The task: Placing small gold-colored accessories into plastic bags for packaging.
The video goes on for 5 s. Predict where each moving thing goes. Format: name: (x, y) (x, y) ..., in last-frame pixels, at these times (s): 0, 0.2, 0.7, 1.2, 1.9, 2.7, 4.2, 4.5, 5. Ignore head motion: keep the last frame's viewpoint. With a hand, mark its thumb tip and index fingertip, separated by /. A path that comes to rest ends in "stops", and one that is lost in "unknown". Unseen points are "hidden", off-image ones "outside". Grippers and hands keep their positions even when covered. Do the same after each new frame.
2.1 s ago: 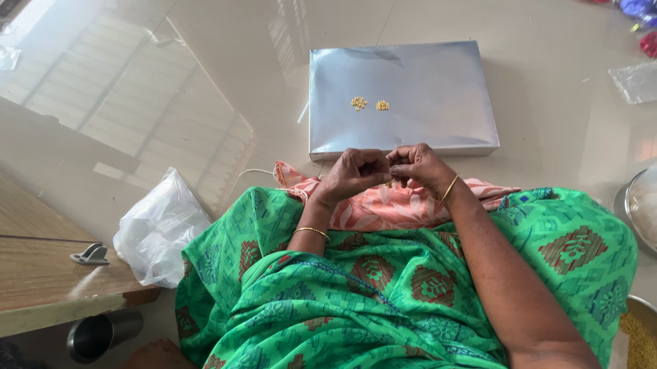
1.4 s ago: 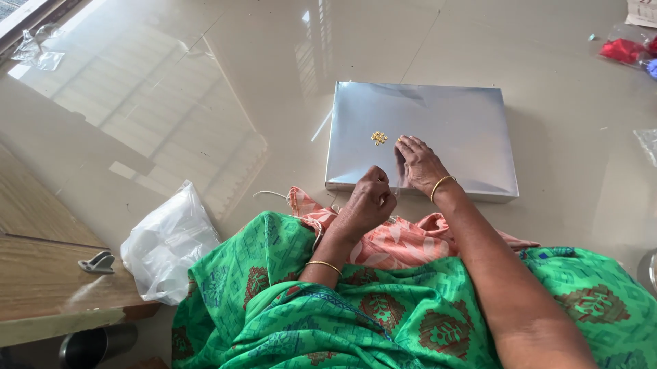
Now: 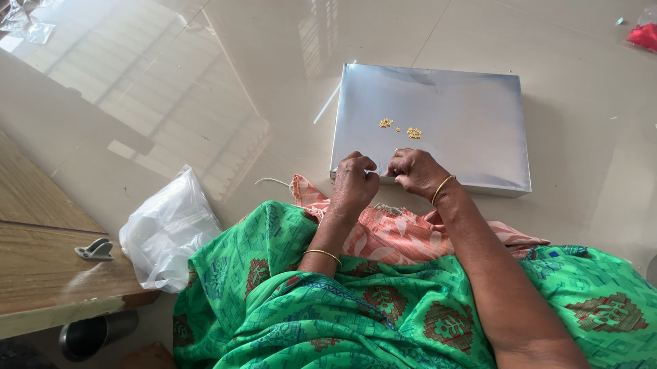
small clear plastic bag: (384, 171) (386, 173) (386, 179) (382, 179) (395, 183) (615, 230) hidden hidden hidden
small clear plastic bag: hidden hidden hidden hidden hidden hidden outside (560, 354) (574, 359)
left hand: (370, 175)/(373, 168) (372, 176)/(374, 169) (367, 167)/(378, 166) (385, 181)/(377, 175) (377, 174)/(384, 171) (360, 163)/(360, 161) (346, 160)/(347, 165) (347, 158)/(348, 164) (350, 156)/(350, 162)
right hand: (402, 178)/(391, 173) (402, 178)/(392, 174) (408, 175)/(398, 176) (397, 161)/(395, 155) (400, 169)/(393, 166) (653, 228)/(651, 222) (618, 363)/(624, 356) outside/(589, 364) outside/(605, 365)

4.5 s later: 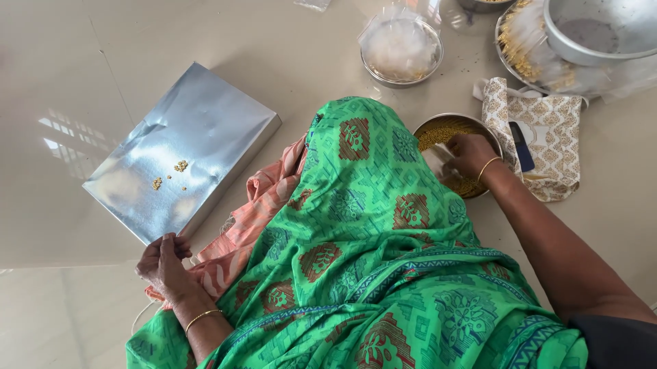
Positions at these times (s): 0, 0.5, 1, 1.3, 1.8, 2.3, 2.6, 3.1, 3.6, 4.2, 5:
small clear plastic bag: (436, 159) (442, 153) (460, 114) (286, 138) (233, 219) (208, 220) (203, 229) (198, 212) (177, 206) (201, 207) (198, 214)
left hand: (167, 233)/(174, 234) (165, 230)/(174, 232) (170, 225)/(176, 225) (175, 222)/(192, 227) (210, 223)/(214, 220) (193, 220)/(201, 227) (183, 228)/(192, 243) (186, 204)/(190, 229) (183, 207)/(187, 212) (191, 204)/(191, 221) (191, 221)/(193, 219)
right hand: (450, 164)/(451, 145) (457, 142)/(455, 136) (459, 83)/(462, 83) (269, 109)/(287, 122) (222, 207)/(225, 202) (479, 119)/(496, 125) (345, 111)/(352, 106) (200, 198)/(197, 192) (189, 181)/(182, 171) (203, 186)/(208, 190) (193, 164)/(175, 154)

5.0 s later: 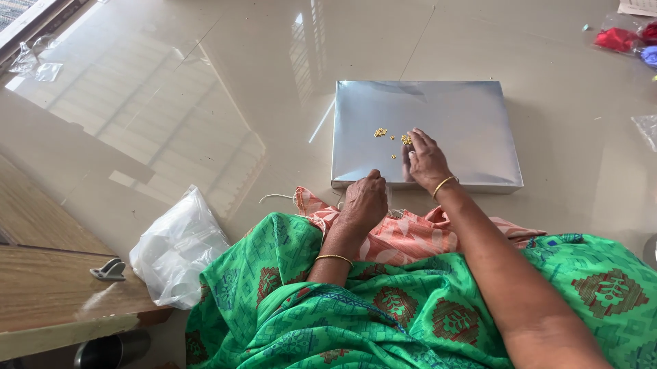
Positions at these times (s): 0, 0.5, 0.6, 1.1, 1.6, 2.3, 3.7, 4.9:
small pile of gold beads: (407, 138) (393, 154) (394, 162) hidden hidden hidden hidden hidden
right hand: (414, 151)/(411, 132) (387, 167)/(386, 152) (392, 174)/(386, 158) (409, 188)/(392, 174) (406, 190)/(399, 189) (407, 190)/(404, 191) (406, 180)/(403, 179) (405, 192)/(406, 188)

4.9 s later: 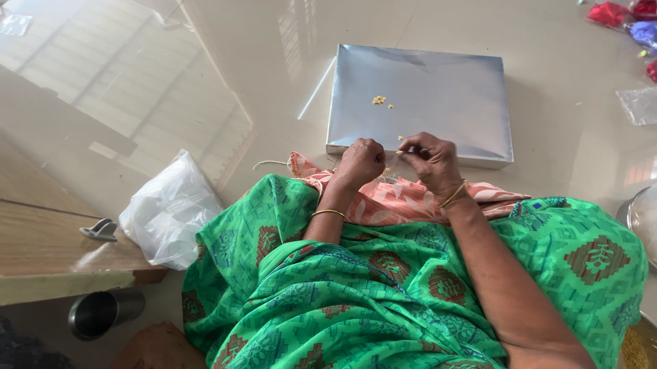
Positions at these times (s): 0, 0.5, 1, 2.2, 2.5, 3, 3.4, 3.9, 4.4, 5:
small clear plastic bag: (392, 167) (393, 165) (396, 165) outside outside (627, 230) hidden hidden hidden hidden
small clear plastic bag: hidden hidden hidden hidden hidden hidden hidden hidden (624, 306) (423, 165)
small pile of gold beads: hidden (395, 162) (394, 165) outside (653, 239) hidden hidden hidden hidden hidden
left hand: (378, 161)/(380, 162) (376, 156)/(386, 155) (392, 160)/(386, 158) (365, 161)/(364, 163) (357, 163)/(356, 168) (360, 164)/(358, 169) (363, 167)/(359, 174) (378, 153)/(376, 159) (386, 156)/(386, 160) (409, 166)/(415, 168)
right hand: (401, 155)/(402, 151) (408, 160)/(402, 158) (409, 158)/(407, 157) outside outside (642, 241)/(643, 236) outside (582, 320)/(587, 316) (653, 304)/(655, 308) (434, 146)/(441, 153)

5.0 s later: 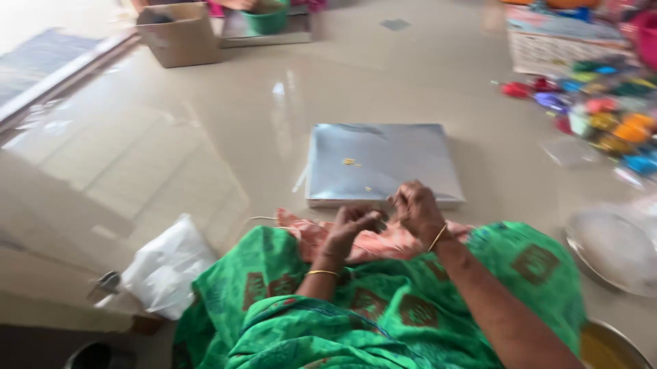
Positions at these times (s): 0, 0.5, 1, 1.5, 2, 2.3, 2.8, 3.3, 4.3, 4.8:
small clear plastic bag: (388, 213) (369, 216) (370, 200) (367, 200) (372, 185) (373, 189) (371, 198) (373, 200) (359, 206) (362, 213)
left hand: (375, 215)/(382, 216) (368, 207)/(363, 216) (360, 184)/(362, 191) (363, 190)/(361, 197) (370, 188)/(353, 198) (376, 198)/(360, 197) (381, 206)/(371, 202) (362, 199)/(364, 194) (351, 205)/(354, 205) (350, 212)/(351, 210)
right hand: (396, 196)/(402, 201) (375, 208)/(371, 212) (379, 193)/(383, 204) (379, 183)/(376, 197) (385, 178)/(382, 181) (379, 187)/(380, 194) (374, 197)/(375, 202) (381, 198)/(382, 198) (358, 171)/(347, 160) (376, 195)/(358, 179)

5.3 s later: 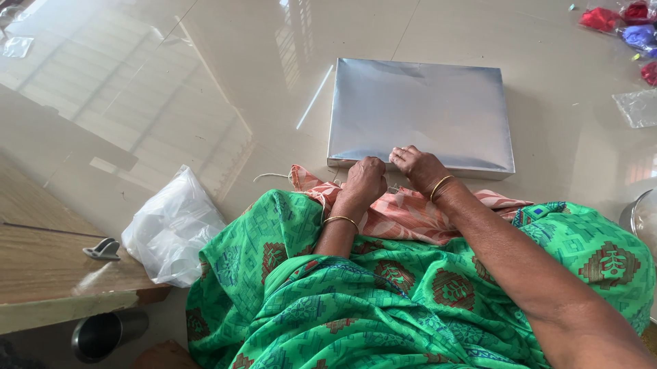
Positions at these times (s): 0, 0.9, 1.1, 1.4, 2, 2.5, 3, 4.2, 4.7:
small clear plastic bag: (393, 178) (392, 183) (391, 183) (392, 184) (393, 178) (388, 176) (387, 172) (407, 169) (406, 166)
small pile of gold beads: hidden hidden (401, 157) hidden hidden hidden hidden (407, 170) (407, 163)
left hand: (380, 177)/(380, 176) (378, 178)/(382, 174) (378, 178)/(381, 174) (378, 178)/(381, 174) (387, 176)/(383, 169) (391, 181)/(381, 170) (393, 179)/(381, 168) (398, 172)/(406, 164) (397, 163)/(399, 162)
right hand: (406, 165)/(392, 155) (407, 158)/(393, 160) (401, 158)/(392, 157) (404, 167)/(392, 160) (412, 163)/(403, 161) (401, 153)/(399, 146) (395, 160)/(381, 159) (407, 161)/(393, 158) (409, 151)/(405, 152)

